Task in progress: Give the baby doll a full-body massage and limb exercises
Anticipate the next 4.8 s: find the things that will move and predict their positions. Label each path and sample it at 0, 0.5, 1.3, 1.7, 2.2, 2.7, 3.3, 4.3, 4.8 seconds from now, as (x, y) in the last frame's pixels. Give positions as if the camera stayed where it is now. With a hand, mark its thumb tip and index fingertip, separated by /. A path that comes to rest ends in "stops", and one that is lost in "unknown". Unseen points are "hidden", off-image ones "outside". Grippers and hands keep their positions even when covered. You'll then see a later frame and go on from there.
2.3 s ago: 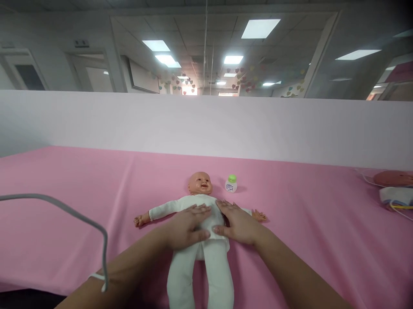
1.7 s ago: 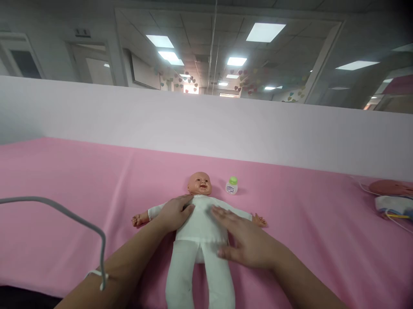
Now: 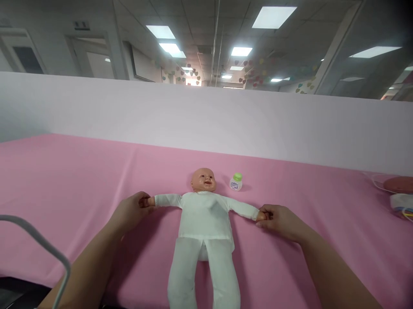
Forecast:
left hand: (156, 208)/(151, 205) (155, 198)/(154, 198) (154, 202)/(154, 196) (152, 197)/(153, 197) (152, 203)/(155, 196) (145, 195)/(151, 195) (152, 199)/(154, 196) (154, 201)/(154, 197) (149, 199)/(154, 196)
right hand: (260, 223)/(265, 223) (263, 203)/(259, 201) (262, 204)/(258, 200) (263, 197)/(260, 204) (260, 207)/(259, 204) (262, 199)/(260, 208) (261, 208)/(259, 203) (261, 207)/(259, 201) (263, 198)/(257, 202)

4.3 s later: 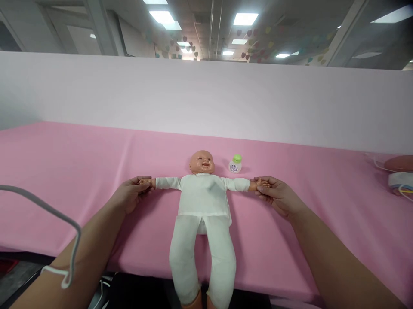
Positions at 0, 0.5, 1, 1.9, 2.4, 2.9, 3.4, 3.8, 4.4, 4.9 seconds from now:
left hand: (151, 183)/(152, 180) (146, 182)/(152, 179) (152, 183)/(152, 180) (154, 184)/(153, 181) (148, 178)/(151, 180) (152, 183)/(150, 180) (152, 179)/(147, 176) (180, 180)/(179, 176) (193, 194)/(197, 187) (149, 173)/(150, 175)
right hand: (257, 186)/(256, 181) (260, 178)/(254, 182) (258, 187)/(257, 185) (257, 188)/(255, 184) (260, 177)/(252, 183) (260, 186)/(259, 187) (258, 183)/(260, 183) (237, 179)/(241, 169) (215, 201)/(205, 195) (250, 173)/(252, 176)

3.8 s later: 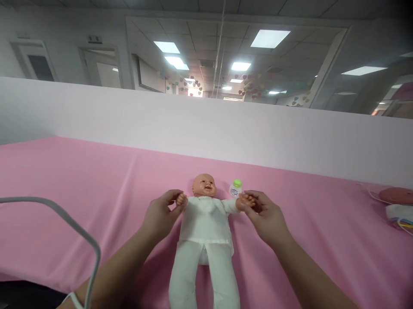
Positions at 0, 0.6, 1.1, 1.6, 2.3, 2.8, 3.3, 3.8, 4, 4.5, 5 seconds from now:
left hand: (186, 202)/(185, 198) (198, 217)/(202, 210) (155, 193)/(155, 195) (172, 192)/(171, 189) (193, 210)/(195, 205) (157, 193)/(158, 195) (181, 197)/(180, 193) (201, 219)/(205, 210) (190, 206)/(191, 198) (155, 196)/(155, 196) (182, 198)/(182, 194)
right hand: (240, 203)/(243, 194) (219, 226)/(209, 219) (252, 198)/(254, 201) (248, 197)/(255, 190) (225, 221)/(218, 213) (249, 202)/(252, 204) (241, 203)/(244, 194) (223, 228)/(210, 220) (228, 217)/(223, 207) (250, 201)/(252, 206) (238, 204)/(238, 195)

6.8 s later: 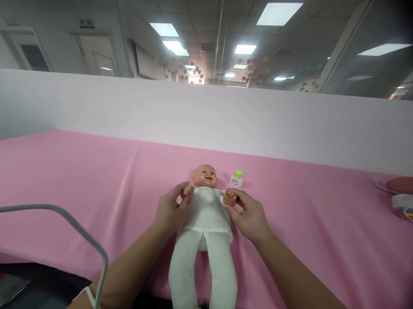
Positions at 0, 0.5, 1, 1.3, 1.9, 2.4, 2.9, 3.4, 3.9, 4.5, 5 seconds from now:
left hand: (190, 193)/(190, 185) (200, 208)/(207, 199) (174, 183)/(174, 180) (159, 187)/(157, 188) (175, 184)/(175, 181) (200, 207)/(206, 198) (170, 185)/(169, 184) (164, 189)/(159, 186) (195, 206)/(203, 197) (179, 191)/(177, 185) (158, 192)/(150, 185)
right hand: (227, 205)/(227, 191) (220, 219)/(207, 211) (240, 192)/(241, 185) (249, 194)/(251, 193) (238, 196)/(247, 182) (224, 216)/(209, 204) (242, 193)/(245, 184) (250, 194)/(253, 190) (224, 213)/(215, 203) (236, 198)/(240, 186) (245, 197)/(248, 193)

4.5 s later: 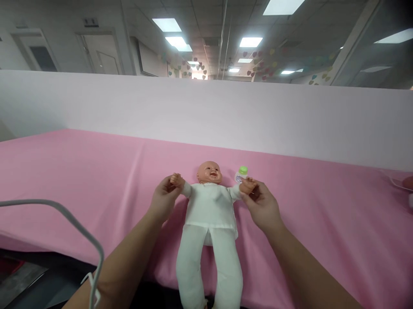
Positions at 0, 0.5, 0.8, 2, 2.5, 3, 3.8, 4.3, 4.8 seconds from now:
left hand: (184, 187)/(182, 181) (164, 188)/(155, 181) (168, 193)/(164, 187) unknown
right hand: (241, 194)/(245, 182) (250, 193)/(252, 190) (250, 193)/(252, 189) (250, 191)/(252, 186) (252, 190)/(254, 188) (240, 191)/(244, 177) (241, 191)/(244, 179) unknown

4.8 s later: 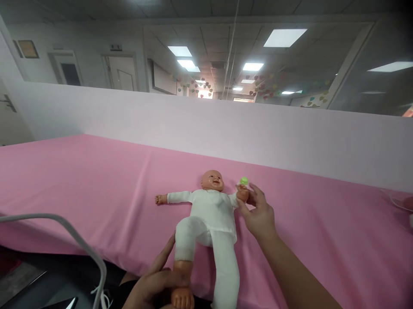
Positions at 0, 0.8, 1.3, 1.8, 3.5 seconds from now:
left hand: (179, 307)/(183, 280) (192, 298)/(197, 275) unknown
right hand: (240, 200)/(248, 184) (231, 206)/(230, 196) (250, 201)/(256, 196) (246, 197)/(252, 184) unknown

